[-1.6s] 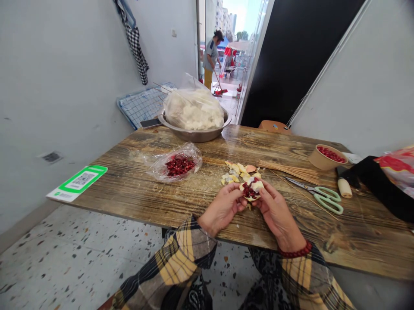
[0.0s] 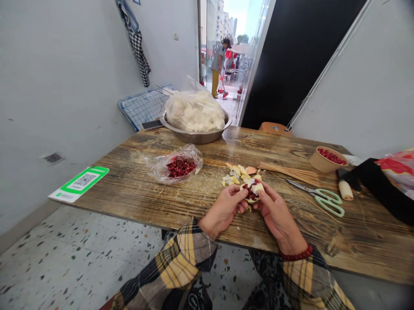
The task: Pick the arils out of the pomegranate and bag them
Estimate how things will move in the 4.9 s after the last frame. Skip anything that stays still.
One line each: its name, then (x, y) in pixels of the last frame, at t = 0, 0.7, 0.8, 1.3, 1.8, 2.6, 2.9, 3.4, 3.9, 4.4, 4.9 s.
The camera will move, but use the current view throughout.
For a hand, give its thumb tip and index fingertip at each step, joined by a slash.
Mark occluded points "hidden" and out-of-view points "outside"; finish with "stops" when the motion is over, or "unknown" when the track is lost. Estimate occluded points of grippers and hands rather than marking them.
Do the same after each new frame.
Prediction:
opened pomegranate piece: (252, 191) (252, 192) (252, 191) (252, 188) (264, 179) (259, 183) (257, 184) stops
left hand: (251, 191)/(247, 192) (250, 191)/(247, 192) (251, 193)/(248, 192) (243, 184)/(244, 190) (261, 179)/(257, 186) (255, 181)/(250, 188) (252, 184)/(249, 188) (254, 181)/(250, 189) (251, 180)/(250, 188) (251, 182)/(249, 189) (247, 180)/(249, 186)
right hand: (258, 191)/(256, 181) (258, 191)/(255, 181) (258, 191)/(255, 182) (262, 188)/(255, 184) (267, 188)/(271, 173) (261, 191)/(262, 175) stops

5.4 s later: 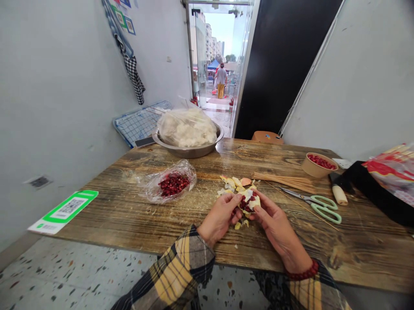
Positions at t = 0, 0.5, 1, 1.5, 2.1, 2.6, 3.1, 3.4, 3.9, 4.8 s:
handful of red pomegranate arils: hidden (234, 205) (233, 208) (235, 212) (235, 212) (236, 212) (234, 203) (234, 207) (236, 210) (195, 190)
left hand: (244, 194)/(242, 202) (240, 193)/(242, 200) (240, 195)/(240, 199) (245, 194)/(245, 203) (248, 200)/(244, 205) (247, 198)/(245, 205) (250, 202)/(244, 205) (242, 196)/(244, 203) (244, 199)/(243, 203) (202, 179)/(203, 182)
right hand: (254, 206)/(252, 190) (255, 205)/(253, 190) (261, 200)/(255, 194) (261, 201)/(253, 197) (260, 201)/(252, 197) (260, 201)/(252, 196) (258, 202)/(252, 196) (260, 201)/(252, 196) (259, 202)/(253, 196) (264, 201)/(259, 201)

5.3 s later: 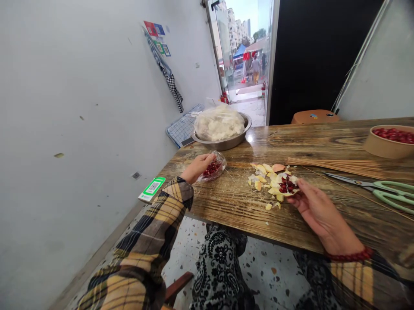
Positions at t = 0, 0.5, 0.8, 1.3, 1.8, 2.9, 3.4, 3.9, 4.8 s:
opened pomegranate piece: (286, 185) (283, 178) (284, 175) (276, 180) (274, 181) (273, 183) (271, 180) (273, 182) (270, 179)
left hand: (217, 156)/(217, 163) (261, 164)/(259, 165) (277, 172)/(275, 177) (274, 176)/(272, 180) (272, 177)/(270, 180) (269, 178)/(269, 183) (268, 177)/(267, 179) (270, 178)/(270, 180) (268, 177)/(267, 178)
right hand: (297, 181)/(289, 181) (296, 177)/(288, 173) (294, 176)/(291, 166) (286, 179)/(279, 172) (281, 183)/(280, 172) (286, 180)/(288, 185) (288, 180)/(286, 173) (287, 179)/(286, 182) (294, 180)/(289, 179)

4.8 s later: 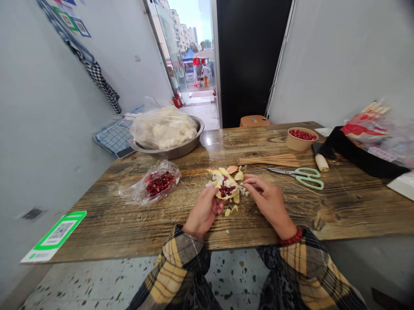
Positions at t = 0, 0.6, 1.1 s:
opened pomegranate piece: (226, 189) (217, 190) (212, 203)
left hand: (223, 187)/(223, 187) (219, 186)/(222, 188) (210, 185)/(215, 191)
right hand: (247, 185)/(243, 185) (212, 187)/(209, 185) (161, 178)/(154, 173)

